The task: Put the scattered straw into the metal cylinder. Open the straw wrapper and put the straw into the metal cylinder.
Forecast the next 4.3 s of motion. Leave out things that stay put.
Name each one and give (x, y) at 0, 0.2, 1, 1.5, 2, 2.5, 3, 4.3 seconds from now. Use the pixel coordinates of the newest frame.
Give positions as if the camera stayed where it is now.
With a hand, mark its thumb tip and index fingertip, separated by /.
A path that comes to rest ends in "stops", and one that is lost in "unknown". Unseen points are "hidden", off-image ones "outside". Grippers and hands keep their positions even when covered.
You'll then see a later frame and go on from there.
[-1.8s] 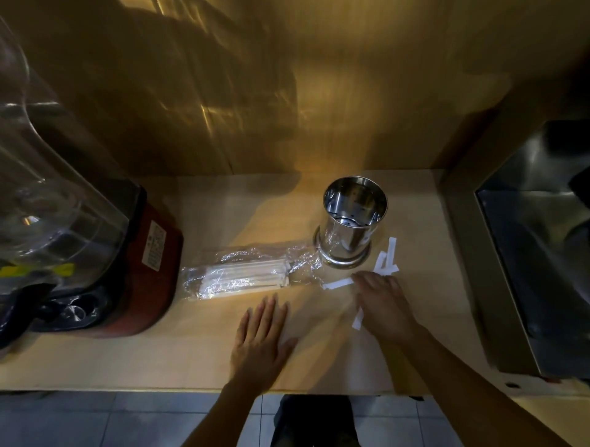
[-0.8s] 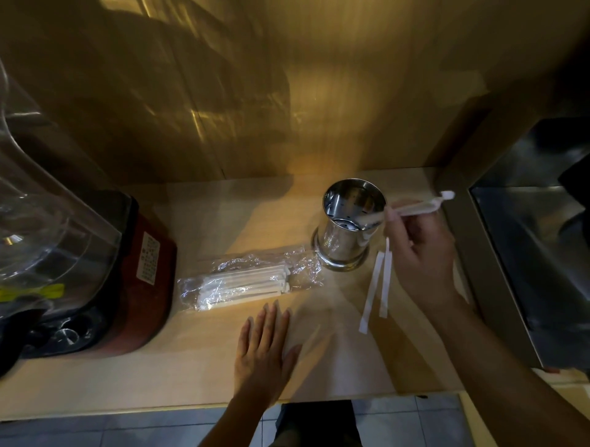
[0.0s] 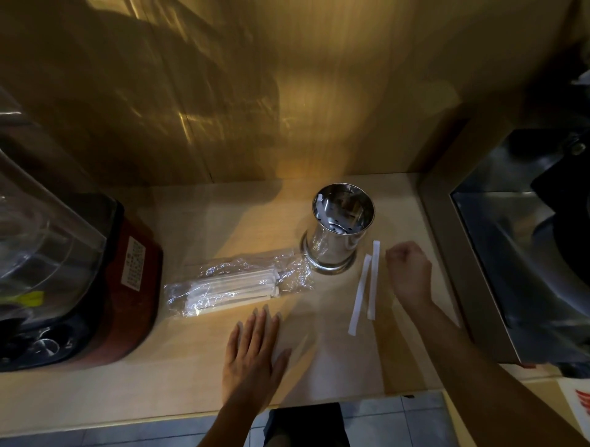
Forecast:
pair of white paper-wrapped straws: (367, 288) (366, 287) (371, 305) (460, 182) (332, 203) (328, 213) stops
bundle of white paper-wrapped straws: (231, 290) (231, 290) (231, 290) (231, 290) (231, 290) (231, 290) (237, 288) (248, 300)
left hand: (285, 349)/(272, 318) (285, 348)/(274, 320) (284, 345)/(271, 318) (284, 346)/(273, 322) (286, 347)/(273, 321) (265, 319)/(268, 313) (236, 297)/(230, 263) (248, 310)/(239, 282)
right hand: (391, 252)/(388, 251) (373, 270)/(379, 273) (354, 290)/(362, 287) (465, 172)/(456, 171) (329, 206)/(336, 208) (277, 244)/(277, 244) (268, 291)/(258, 257) (294, 298)/(288, 288)

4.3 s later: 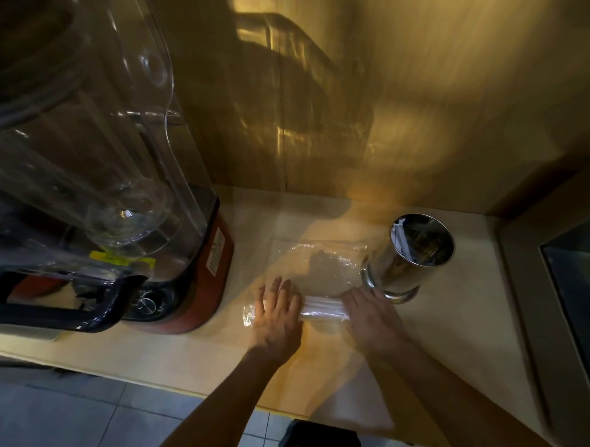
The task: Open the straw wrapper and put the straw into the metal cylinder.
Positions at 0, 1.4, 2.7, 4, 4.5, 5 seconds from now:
bundle of white paper-wrapped straws: (308, 308) (316, 348) (336, 351) (441, 287) (467, 302) (422, 315)
clear plastic wrapper: (310, 288) (304, 299) (312, 297) (341, 235) (361, 247) (361, 274)
left hand: (303, 318)/(298, 289) (314, 359)/(304, 324) (328, 233)/(326, 232) (293, 156)/(282, 164) (307, 182)/(315, 183) (351, 237)/(341, 222)
right hand: (351, 317)/(346, 306) (351, 307)/(360, 301) (346, 280)/(351, 281) (470, 231)/(478, 238) (522, 229)/(520, 226) (468, 260)/(465, 261)

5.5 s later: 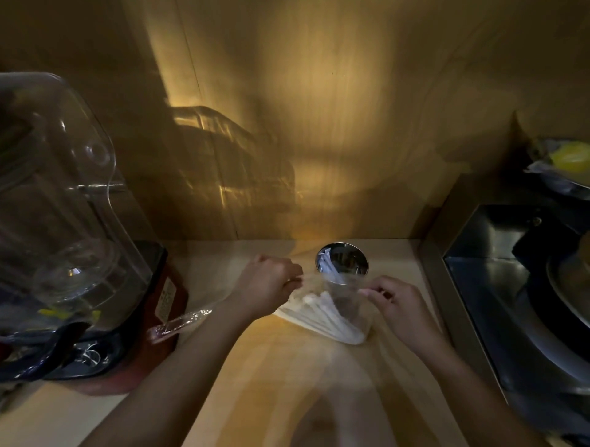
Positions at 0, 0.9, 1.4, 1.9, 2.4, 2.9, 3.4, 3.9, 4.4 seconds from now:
bundle of white paper-wrapped straws: (323, 319) (317, 318) (359, 272) (412, 247) (486, 271) (531, 287) (486, 269) (464, 267) (461, 275)
clear plastic wrapper: (286, 309) (271, 292) (330, 218) (380, 187) (436, 195) (479, 207) (434, 205) (429, 202) (437, 210)
left hand: (304, 274)/(301, 274) (317, 252)/(301, 258) (361, 169)/(347, 177) (407, 131)/(393, 138) (442, 139)/(431, 146) (477, 144)/(466, 151) (405, 159)/(405, 157) (478, 148)/(469, 162) (483, 154)/(481, 163)
right hand: (361, 290)/(356, 293) (386, 276)/(384, 278) (450, 218)/(453, 217) (475, 235)/(476, 233) (567, 236)/(569, 232) outside (546, 212)/(548, 208) (529, 218)/(530, 214) (527, 290)/(527, 281)

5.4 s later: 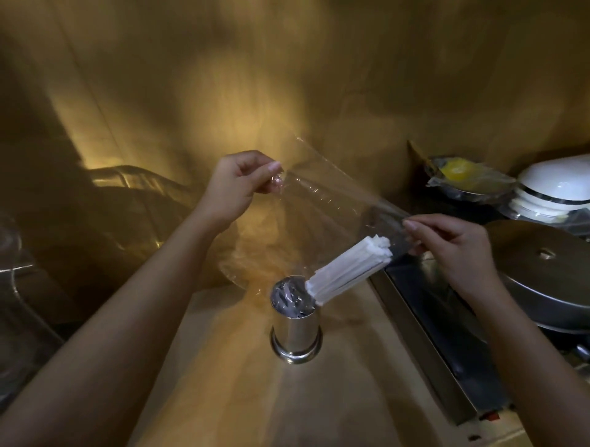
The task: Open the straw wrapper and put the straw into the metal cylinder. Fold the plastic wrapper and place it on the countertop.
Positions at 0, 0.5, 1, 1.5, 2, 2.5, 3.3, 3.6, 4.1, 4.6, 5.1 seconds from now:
bundle of white paper-wrapped straws: (348, 269) (307, 288) (309, 290) (310, 288) (302, 303) stops
clear plastic wrapper: (309, 226) (285, 234) (286, 243) (289, 248) (274, 231) (267, 231) (269, 256) (261, 247) (248, 250) (247, 275) (248, 335)
left hand: (277, 166)/(281, 173) (241, 180)/(244, 186) (236, 200)/(239, 195) (230, 262)/(229, 266) (213, 243)/(215, 251) (204, 244)/(208, 253) (202, 241)/(201, 253) (201, 255)/(200, 260) (182, 284)/(183, 285) (156, 305)/(170, 298) (149, 313)/(159, 298)
right hand: (406, 226)/(401, 217) (370, 238)/(375, 218) (348, 268)/(345, 266) (343, 267)/(341, 264) (336, 228)/(335, 225) (328, 244)/(325, 242) (330, 226)/(327, 232) (327, 235)/(328, 243) (318, 251)/(320, 253) (321, 270)/(311, 266) (325, 276)/(312, 276)

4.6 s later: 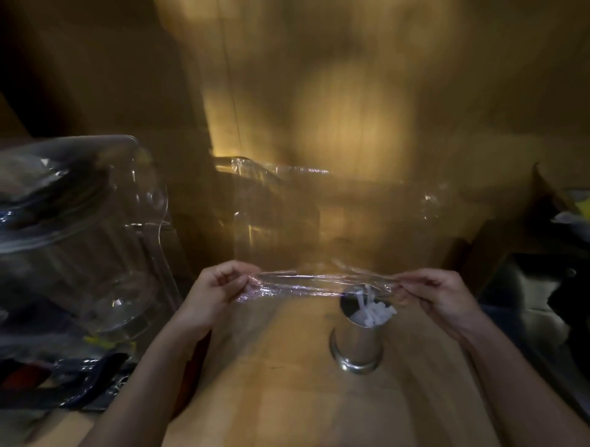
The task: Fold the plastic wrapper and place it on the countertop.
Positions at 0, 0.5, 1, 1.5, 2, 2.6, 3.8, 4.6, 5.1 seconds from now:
clear plastic wrapper: (327, 272) (319, 327) (337, 319) (335, 313) (325, 305) (304, 334) (318, 300) (320, 362) (334, 369)
left hand: (247, 278)/(260, 275) (241, 283)/(252, 272) (270, 310)/(263, 310) (267, 302)/(263, 302) (261, 290)/(259, 291) (268, 299)/(269, 299) (285, 312)/(283, 307) (266, 315)/(282, 314) (256, 337)/(258, 329)
right hand: (402, 286)/(393, 279) (406, 293)/(392, 289) (407, 303)/(404, 272) (408, 324)/(404, 301) (414, 292)/(422, 271) (340, 317)/(342, 312) (360, 306)/(358, 302) (377, 326)/(369, 322) (374, 332)/(373, 314)

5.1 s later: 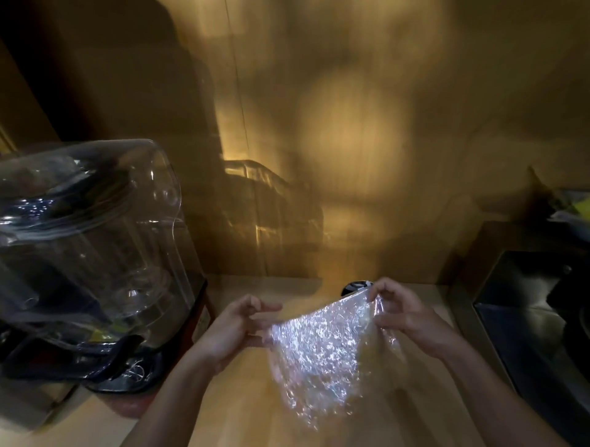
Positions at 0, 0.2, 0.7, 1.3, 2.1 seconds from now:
clear plastic wrapper: (332, 355) (349, 359) (318, 353) (298, 383) (290, 343)
left hand: (260, 325)/(262, 316) (305, 326)/(294, 306) (309, 341)/(306, 338) (274, 370)/(257, 355) (277, 346)/(264, 323)
right hand: (370, 322)/(370, 304) (351, 325)/(334, 300) (347, 329)/(340, 291) (334, 381)/(322, 365) (302, 352)/(305, 325)

